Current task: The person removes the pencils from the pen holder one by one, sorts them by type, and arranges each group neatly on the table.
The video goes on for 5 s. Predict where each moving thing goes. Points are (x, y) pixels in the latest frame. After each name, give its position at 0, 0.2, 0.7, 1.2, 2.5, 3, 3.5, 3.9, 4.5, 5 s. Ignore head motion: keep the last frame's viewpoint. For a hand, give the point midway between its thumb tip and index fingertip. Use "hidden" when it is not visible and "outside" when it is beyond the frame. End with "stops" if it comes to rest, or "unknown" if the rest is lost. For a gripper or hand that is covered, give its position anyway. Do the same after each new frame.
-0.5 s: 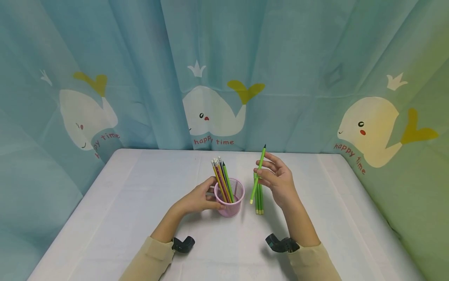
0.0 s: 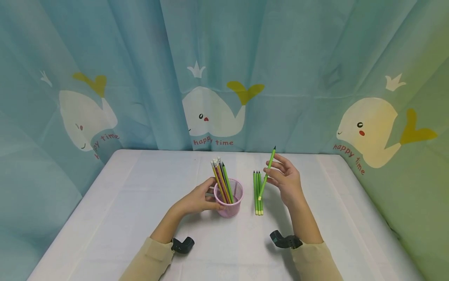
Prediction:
green pencil: (267, 173) (271, 172) (275, 176) (274, 180) (263, 191) stops
right hand: (270, 162) (274, 162) (277, 165) (275, 170) (266, 180) (264, 178) (247, 174) (233, 179) (226, 184) (231, 179)

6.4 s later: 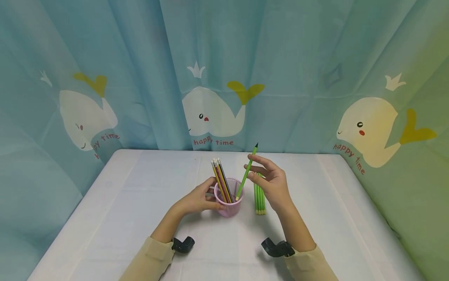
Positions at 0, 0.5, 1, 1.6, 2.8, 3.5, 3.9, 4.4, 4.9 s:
green pencil: (247, 172) (252, 176) (256, 177) (263, 174) (274, 178) (272, 188) (268, 191) stops
right hand: (250, 166) (254, 168) (260, 162) (266, 160) (276, 166) (272, 176) (270, 179) (268, 176) (247, 181)

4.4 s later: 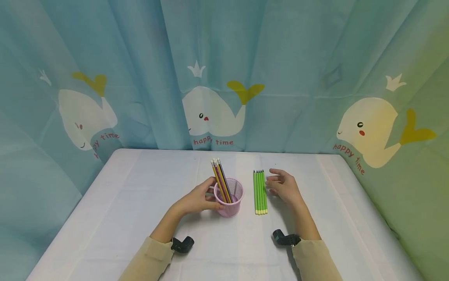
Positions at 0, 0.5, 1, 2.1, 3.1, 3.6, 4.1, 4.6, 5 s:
yellow striped pencil: (218, 182) (218, 182) (218, 182) (219, 178) (211, 171) (204, 169) (196, 170) (196, 174) (192, 181)
left hand: (223, 196) (223, 195) (221, 191) (218, 180) (211, 171) (202, 165) (195, 162) (195, 159) (193, 165)
right hand: (268, 176) (247, 181) (232, 194) stops

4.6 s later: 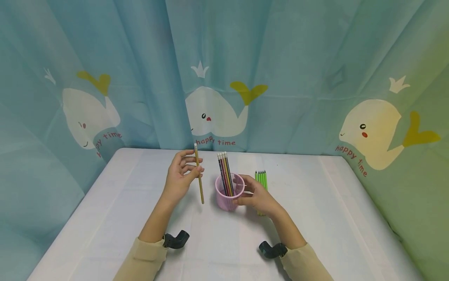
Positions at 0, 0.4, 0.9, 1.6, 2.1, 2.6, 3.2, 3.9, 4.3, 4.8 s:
yellow striped pencil: (199, 173) (195, 180) (195, 188) (194, 199) (198, 203) stops
left hand: (197, 159) (196, 165) (196, 172) (196, 184) (197, 185) (204, 174) (219, 175) (223, 180) (220, 176) (216, 172)

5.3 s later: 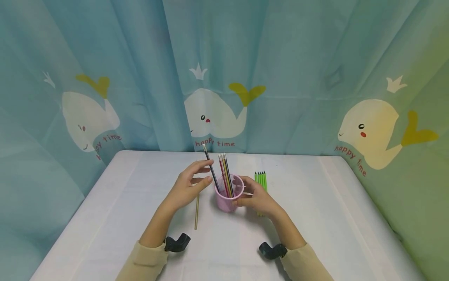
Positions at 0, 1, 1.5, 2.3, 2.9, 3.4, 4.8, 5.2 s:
dark blue striped pencil: (212, 169) (204, 165) (201, 169) (194, 173) (189, 177) (188, 180) (187, 195) (191, 203)
left hand: (212, 170) (203, 163) (203, 165) (194, 163) (191, 167) (189, 170) (191, 186) (191, 186)

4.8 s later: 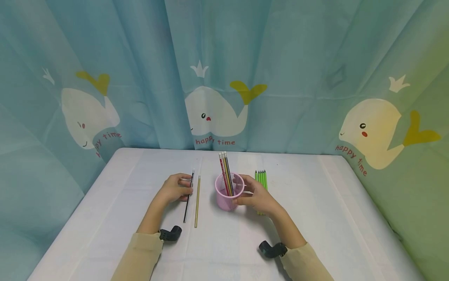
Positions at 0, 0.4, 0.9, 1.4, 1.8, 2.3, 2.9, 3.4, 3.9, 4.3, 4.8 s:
dark blue striped pencil: (189, 196) (193, 204) stops
red striped pencil: (224, 175) (224, 175) (224, 175) (224, 175) (224, 175) (224, 175) (221, 175) (217, 172) (214, 168) (209, 165) (201, 164)
left hand: (191, 185) (191, 185) (195, 176) (207, 170) (221, 177) (227, 181) (222, 179) (219, 175) (216, 171) (210, 168) (203, 165)

